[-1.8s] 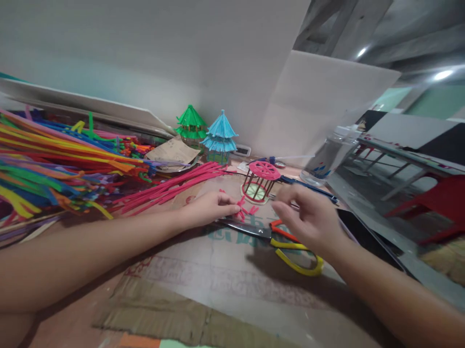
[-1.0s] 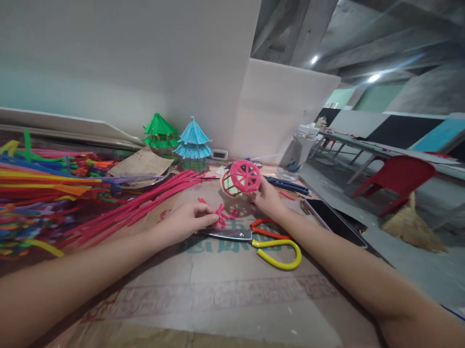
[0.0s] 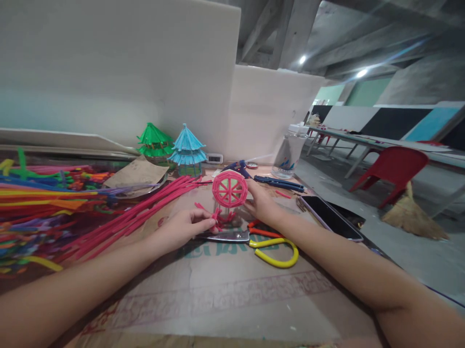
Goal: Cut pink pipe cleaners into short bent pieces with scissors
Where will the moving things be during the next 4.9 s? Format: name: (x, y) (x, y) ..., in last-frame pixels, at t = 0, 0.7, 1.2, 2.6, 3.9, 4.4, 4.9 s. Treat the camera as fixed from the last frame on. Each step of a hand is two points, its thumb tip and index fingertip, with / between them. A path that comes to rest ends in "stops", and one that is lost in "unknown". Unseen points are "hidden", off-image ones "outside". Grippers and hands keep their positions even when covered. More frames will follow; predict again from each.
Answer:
right hand: (240, 199)/(235, 189) (244, 192)/(240, 181) (226, 204)/(226, 200) (213, 234)/(204, 207) (213, 234)/(203, 213) (213, 235)/(209, 201) (213, 234)/(207, 206)

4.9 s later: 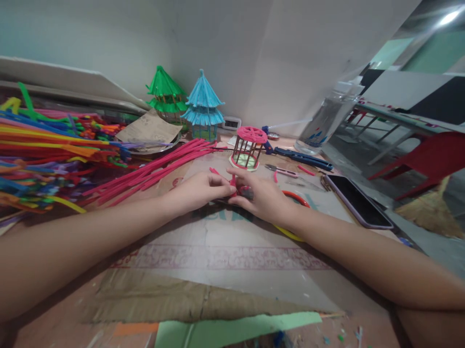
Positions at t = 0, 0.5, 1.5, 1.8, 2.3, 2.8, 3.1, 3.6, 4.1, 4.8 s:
right hand: (230, 200)/(225, 172) (229, 201)/(226, 169) (232, 199)/(227, 170) (231, 199)/(227, 169) (236, 191)/(237, 172) (237, 193)/(236, 193) (243, 187)/(244, 192) (236, 191)/(236, 193) (234, 194)/(234, 170) (231, 198)/(228, 170)

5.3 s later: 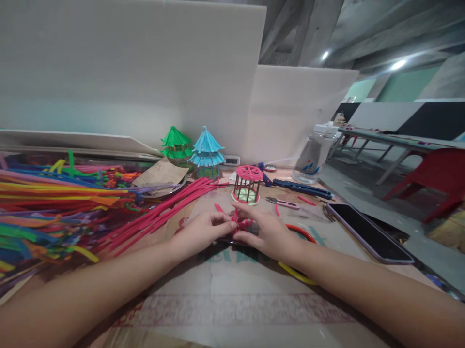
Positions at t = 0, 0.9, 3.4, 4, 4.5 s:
right hand: (235, 237)/(231, 205) (240, 220)/(235, 217) unknown

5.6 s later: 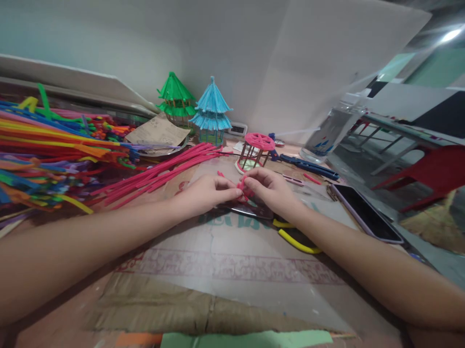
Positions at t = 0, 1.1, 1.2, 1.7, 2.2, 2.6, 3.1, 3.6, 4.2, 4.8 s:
scissors with yellow and orange handles: (274, 219) (274, 219) (274, 219) (274, 219) (274, 217) (273, 219) (295, 192) (289, 201) stops
right hand: (244, 181)/(242, 181) (239, 187)/(243, 190) (239, 187)/(243, 189) (238, 188)/(242, 189) (282, 213)/(271, 200) (291, 226)/(264, 212) (294, 209)/(277, 187) (286, 217)/(278, 203) (285, 218)/(280, 205) (285, 219)/(281, 208)

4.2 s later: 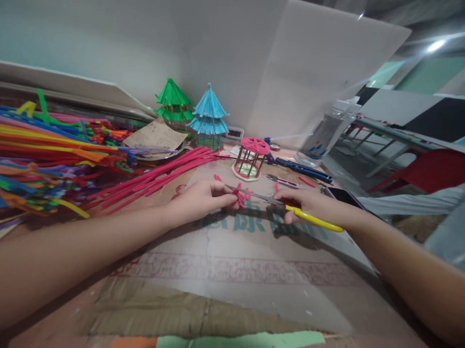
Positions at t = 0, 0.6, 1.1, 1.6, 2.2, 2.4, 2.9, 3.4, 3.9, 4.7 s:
scissors with yellow and orange handles: (282, 204) (282, 204) (281, 206) (280, 204) (276, 199) (279, 198) (277, 212) (275, 210) stops
left hand: (239, 199)/(237, 206) (240, 199)/(240, 206) (239, 198)/(239, 204) (239, 195)/(236, 205) (229, 195)/(225, 192) (222, 179)/(221, 179) (221, 159)/(220, 162) (227, 160)/(226, 162) (227, 161)/(228, 162) unknown
right hand: (279, 221)/(275, 208) (279, 221)/(276, 210) (278, 221)/(275, 212) (276, 219)/(274, 211) (272, 212)/(272, 196) (274, 210)/(274, 194) (284, 223)/(268, 204) stops

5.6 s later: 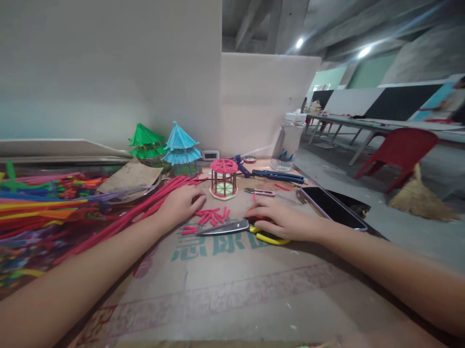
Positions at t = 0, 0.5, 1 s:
right hand: (256, 224)/(246, 220) (317, 209)/(322, 193) (315, 209)/(322, 194)

